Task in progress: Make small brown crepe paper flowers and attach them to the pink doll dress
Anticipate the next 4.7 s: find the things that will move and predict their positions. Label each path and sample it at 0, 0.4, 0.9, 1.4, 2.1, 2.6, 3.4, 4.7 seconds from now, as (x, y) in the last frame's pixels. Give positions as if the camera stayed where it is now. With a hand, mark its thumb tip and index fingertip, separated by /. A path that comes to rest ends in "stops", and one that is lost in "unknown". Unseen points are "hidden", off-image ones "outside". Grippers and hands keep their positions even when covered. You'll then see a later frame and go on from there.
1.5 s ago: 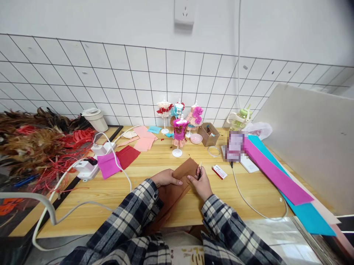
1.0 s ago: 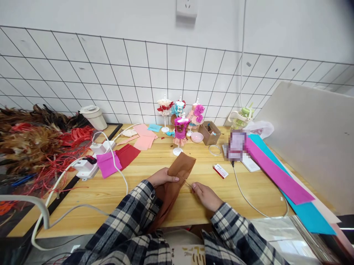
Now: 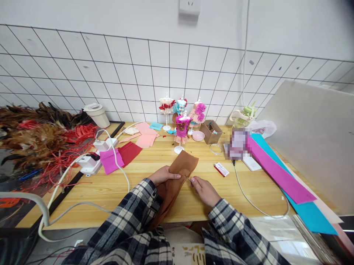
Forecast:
black thread snips: (190, 180) (188, 179) (187, 178) (187, 177) (186, 178) (186, 177) stops

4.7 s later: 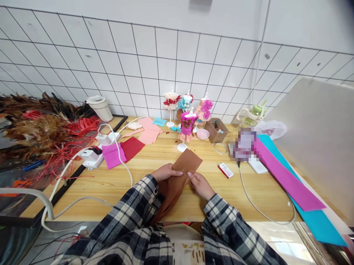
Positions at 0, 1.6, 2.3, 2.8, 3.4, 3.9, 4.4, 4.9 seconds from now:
black thread snips: (188, 174) (204, 177) (204, 177) (199, 172) (197, 178) (191, 180) (189, 177) (187, 176)

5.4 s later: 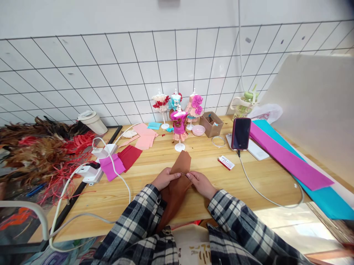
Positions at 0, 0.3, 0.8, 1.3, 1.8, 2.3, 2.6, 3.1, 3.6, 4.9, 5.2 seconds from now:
left hand: (182, 176)/(183, 177) (181, 176)/(183, 178) (181, 177)/(182, 178) (182, 176)/(183, 177) (181, 175)/(182, 178) (181, 176)/(182, 178) (182, 178)/(182, 181) (182, 178)/(183, 181) (181, 175)/(182, 177) (181, 175)/(175, 181) (181, 175)/(173, 181)

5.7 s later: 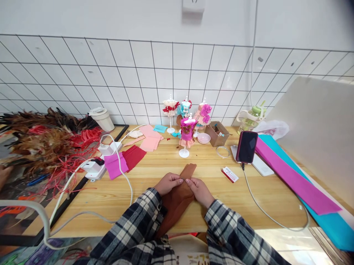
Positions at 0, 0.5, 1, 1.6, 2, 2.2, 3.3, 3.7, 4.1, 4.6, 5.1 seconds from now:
long brown crepe paper strip: (176, 201) (177, 202) (177, 202) (176, 203) (176, 204) (176, 204) (211, 199) (231, 193) (260, 183) (292, 173) (292, 173)
small brown crepe paper piece: hidden hidden hidden hidden hidden hidden (194, 172) (194, 172) (189, 174) (179, 172) (179, 172)
black thread snips: (185, 180) (186, 180) (186, 180) (185, 182) (185, 182) (186, 181) (274, 179) (257, 178) (239, 176) (224, 175) (214, 167)
left hand: (184, 181)/(177, 186) (184, 181)/(178, 186) (184, 181)/(176, 187) (186, 184)/(178, 190) (186, 185)/(177, 190) (186, 184)/(178, 189) (188, 183)/(190, 173) (187, 188)/(192, 176) (184, 181)/(185, 182) (172, 167)/(171, 164) (172, 167)/(169, 159)
right hand: (186, 180)/(188, 189) (188, 180)/(184, 189) (187, 180)/(186, 191) (186, 180)/(191, 191) (187, 180)/(191, 190) (188, 177)/(190, 189) (263, 182)/(258, 174) unknown

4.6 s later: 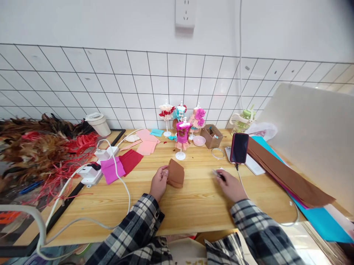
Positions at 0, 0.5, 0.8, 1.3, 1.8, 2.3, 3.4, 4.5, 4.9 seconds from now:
small brown crepe paper piece: (175, 174) (176, 174) (167, 176) (176, 190) (168, 171) (179, 176) (177, 184) (176, 183) (172, 167)
black thread snips: (219, 176) (209, 169) (209, 169) (209, 169) (209, 169) (209, 169) (204, 166) (189, 168) (183, 172)
left hand: (168, 170)/(168, 167) (169, 170)/(165, 162) (162, 166)/(162, 163) (162, 167)/(163, 159) (156, 161)/(153, 157) (172, 170)/(177, 161) (168, 187)/(163, 183) (178, 183)/(178, 181) (169, 172)/(172, 167)
right hand: (219, 176)/(218, 172) (183, 183)/(179, 170) (179, 168)/(176, 167) (181, 165)/(179, 164) (178, 175)/(177, 171) (188, 171)/(185, 170) (204, 167)/(209, 167) (187, 169)/(188, 161) (187, 168)/(186, 176)

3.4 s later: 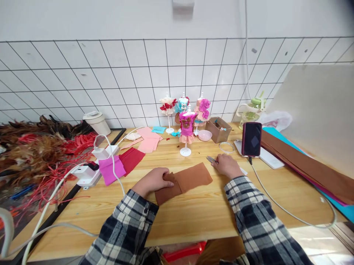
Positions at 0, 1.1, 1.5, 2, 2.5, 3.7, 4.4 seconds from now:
small brown crepe paper piece: (184, 182) (183, 180) (178, 162) (178, 165) (180, 175) (177, 172) (178, 173)
black thread snips: (213, 161) (196, 163) (190, 168) (192, 169) (195, 171) (192, 172) (191, 172)
left hand: (173, 185)/(168, 181) (185, 180)/(185, 178) (174, 167)/(177, 163) (178, 171)/(178, 161) (180, 172)/(184, 171) (180, 173)/(178, 159) (180, 170)/(177, 156)
right hand: (213, 163)/(218, 162) (195, 164)/(195, 155) (194, 163)/(193, 172) (193, 164)/(193, 175) (193, 164)/(193, 176) (191, 167)/(194, 177) (190, 168)/(195, 178)

